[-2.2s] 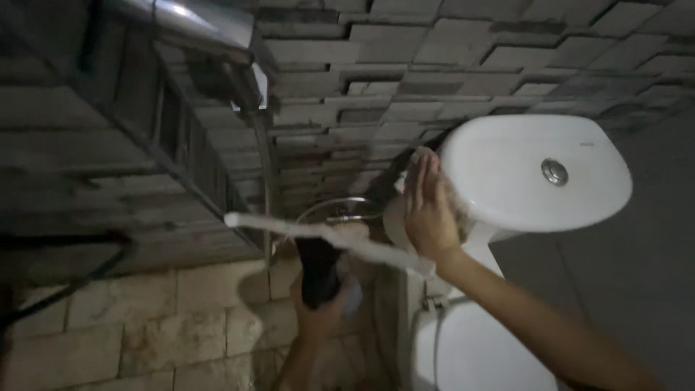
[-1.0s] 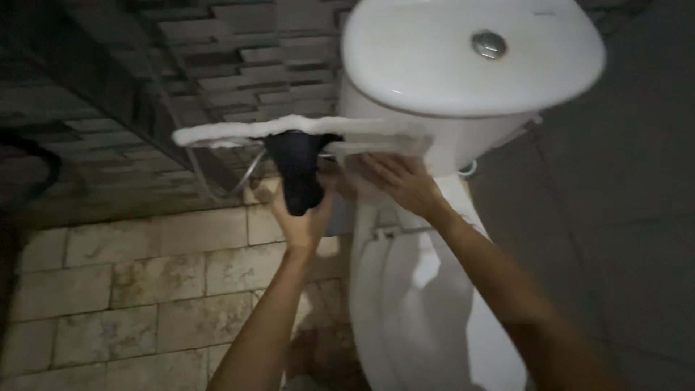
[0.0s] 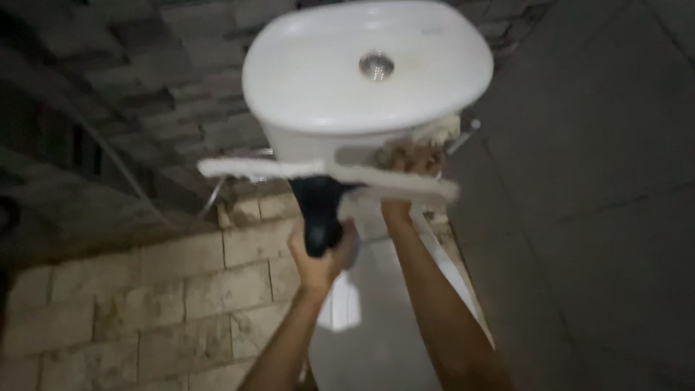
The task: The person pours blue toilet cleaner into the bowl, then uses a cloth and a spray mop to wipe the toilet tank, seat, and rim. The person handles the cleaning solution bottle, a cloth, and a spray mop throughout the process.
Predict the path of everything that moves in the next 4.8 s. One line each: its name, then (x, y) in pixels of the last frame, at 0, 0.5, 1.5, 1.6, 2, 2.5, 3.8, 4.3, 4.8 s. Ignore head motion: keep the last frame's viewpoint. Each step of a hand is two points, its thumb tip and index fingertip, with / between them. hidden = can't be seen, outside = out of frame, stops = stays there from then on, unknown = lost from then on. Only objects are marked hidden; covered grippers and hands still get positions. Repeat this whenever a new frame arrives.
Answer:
spray mop with black head and white pad: (319, 204) (356, 215) (360, 228) (367, 250) (400, 345) (420, 370) (325, 353) (298, 348) (281, 353)
beige cloth: (413, 152) (482, 92) (421, 189) (416, 212) (472, 310) (484, 368) (407, 274) (378, 313) (382, 383)
left hand: (350, 220)/(335, 213) (382, 229)/(372, 213) (384, 243)/(372, 227) (390, 268)/(378, 252) (426, 374)/(408, 366) outside/(418, 385) (359, 382)/(342, 377) (333, 375)/(316, 374) (319, 368)/(304, 370)
right hand: (414, 150)/(422, 143) (476, 119)/(462, 120) (430, 183)/(422, 182) (429, 210)/(419, 208) (489, 294)/(475, 293) (506, 346)/(493, 333) (407, 317)/(416, 284) (398, 346)/(384, 325) (392, 374)/(377, 364)

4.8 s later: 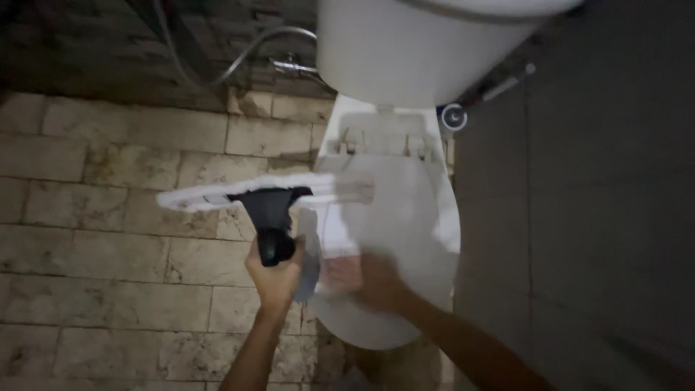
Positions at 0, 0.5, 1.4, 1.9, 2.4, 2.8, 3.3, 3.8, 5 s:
spray mop with black head and white pad: (270, 215) (280, 214) (295, 216) (290, 212) (286, 210) (289, 210) (290, 213) (279, 216) (292, 237)
beige cloth: (347, 272) (352, 290) (362, 223) (360, 175) (401, 184) (370, 202) (345, 233) (364, 290) (401, 260)
left hand: (302, 236)/(288, 235) (308, 235)/(294, 236) (328, 235)/(313, 223) (322, 231)/(309, 222) (319, 228)/(304, 224) (322, 230)/(305, 221) (325, 231)/(310, 221) (316, 232)/(301, 219) (325, 249)/(309, 233)
right hand: (358, 267)/(347, 256) (358, 293)/(338, 287) (375, 245)/(368, 227) (369, 198)/(372, 177) (391, 200)/(402, 181) (360, 208)/(370, 200) (355, 246)/(350, 231) (374, 272)/(369, 258) (395, 264)/(411, 248)

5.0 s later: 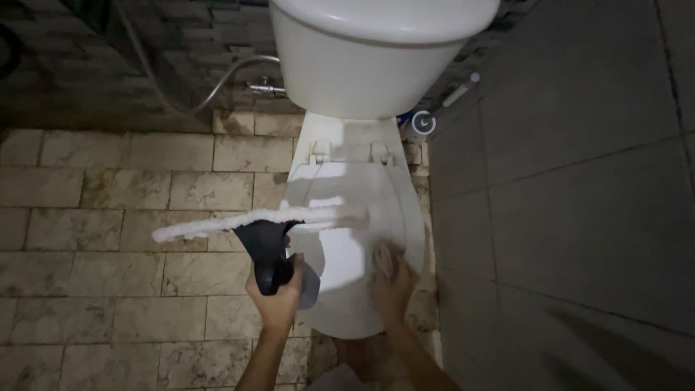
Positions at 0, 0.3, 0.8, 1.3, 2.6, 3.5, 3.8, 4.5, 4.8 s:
spray mop with black head and white pad: (266, 245) (250, 239) (209, 204) (218, 181) (288, 160) (298, 149) (295, 150) (302, 173) (305, 177)
beige cloth: (384, 263) (346, 220) (309, 120) (300, 135) (365, 137) (347, 167) (385, 135) (397, 243) (359, 303)
left hand: (299, 255)/(282, 241) (284, 244)/(267, 232) (243, 220)/(231, 209) (255, 189)/(243, 178) (313, 176)/(300, 170) (321, 168)/(306, 164) (322, 172)/(308, 165) (325, 198)/(311, 187) (331, 204)/(317, 190)
right hand: (379, 267)/(394, 250) (345, 231)/(343, 212) (302, 139)/(306, 127) (300, 146)/(293, 135) (358, 152)/(356, 136) (338, 160)/(339, 144) (376, 151)/(381, 137) (396, 239)/(393, 247) (372, 288)/(362, 283)

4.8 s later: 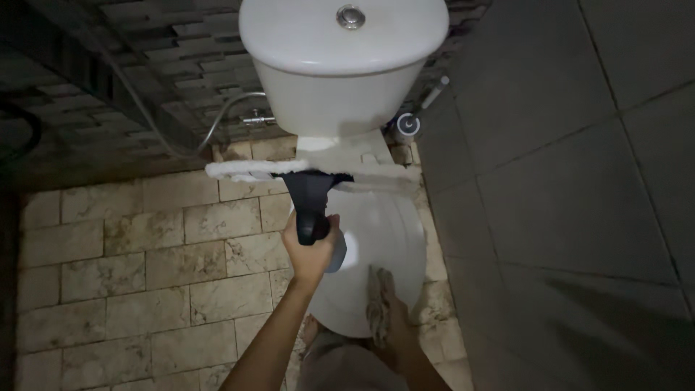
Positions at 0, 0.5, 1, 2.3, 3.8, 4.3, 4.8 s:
spray mop with black head and white pad: (309, 195) (258, 174) (216, 171) (347, 176) (274, 191) (282, 191) (276, 183)
beige cloth: (378, 304) (399, 281) (389, 87) (439, 206) (333, 61) (375, 162) (354, 153)
white toilet lid: (358, 258) (360, 228) (336, 117) (339, 95) stops
left hand: (336, 215)/(322, 205) (295, 194)/(280, 188) (261, 189)/(241, 177) (354, 189)/(342, 178) (298, 190)/(287, 182) (305, 190)/(292, 187) (300, 187)/(288, 179)
right hand: (388, 288)/(378, 286) (415, 285)/(423, 266) (398, 96)/(390, 89) (449, 207)/(439, 204) (341, 87)/(329, 65) (361, 186)/(347, 162) (340, 179)/(322, 161)

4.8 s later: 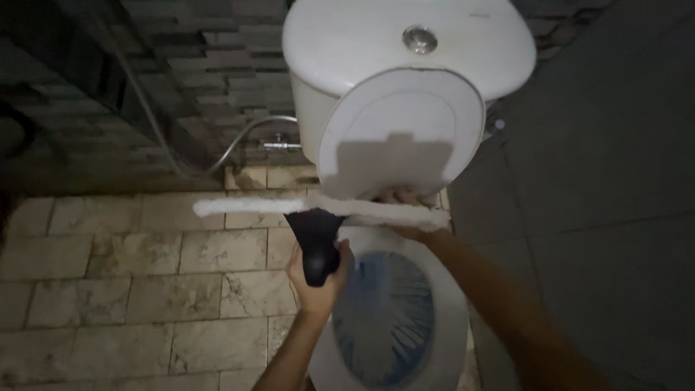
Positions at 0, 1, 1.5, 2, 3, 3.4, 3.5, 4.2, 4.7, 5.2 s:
spray mop with black head and white pad: (316, 235) (322, 234) (332, 232) (330, 238) (314, 248) (319, 267) (321, 271) outside outside outside
beige cloth: (396, 201) (366, 183) (440, 123) (422, 206) (344, 162) (396, 177) (384, 185) (414, 291) (398, 312) (389, 313)
left hand: (342, 243)/(331, 232) (351, 237)/(341, 228) (364, 235)/(354, 228) (357, 239)/(348, 227) (347, 248)/(337, 238) (352, 269)/(339, 256) (355, 274)/(343, 263) outside outside outside
right hand: (376, 227)/(360, 206) (352, 195)/(328, 187) (441, 139)/(431, 126) (423, 208)/(414, 194) (358, 176)/(347, 168) (394, 198)/(380, 183) (387, 201)/(374, 187) (436, 294)/(413, 267) (413, 308)/(404, 309) (403, 306)/(389, 304)

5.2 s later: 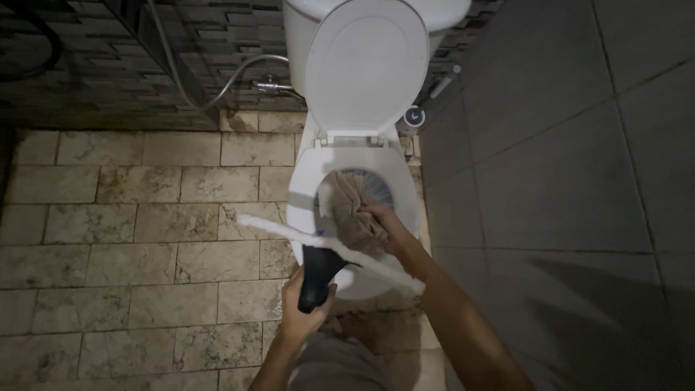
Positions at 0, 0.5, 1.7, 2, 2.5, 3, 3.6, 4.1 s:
spray mop with black head and white pad: (319, 266) (254, 230) (274, 196) (273, 198) (289, 189) (298, 192) (291, 191) (282, 203)
beige cloth: (354, 214) (327, 175) (368, 158) (310, 172) (345, 161) (391, 278) (325, 263) (383, 291)
left hand: (331, 284)/(324, 266) (282, 234)/(266, 228) (296, 210)/(286, 204) (296, 208)/(286, 203) (313, 202)/(302, 197) (320, 206)/(310, 201) (317, 205)/(306, 200) (310, 212)/(299, 207)
right hand: (365, 207)/(354, 209) (329, 187)/(331, 170) (337, 193)/(334, 177) (316, 194)/(309, 179) (343, 182)/(338, 165) (406, 282)/(397, 270) (331, 275)/(319, 265) (391, 297)/(384, 287)

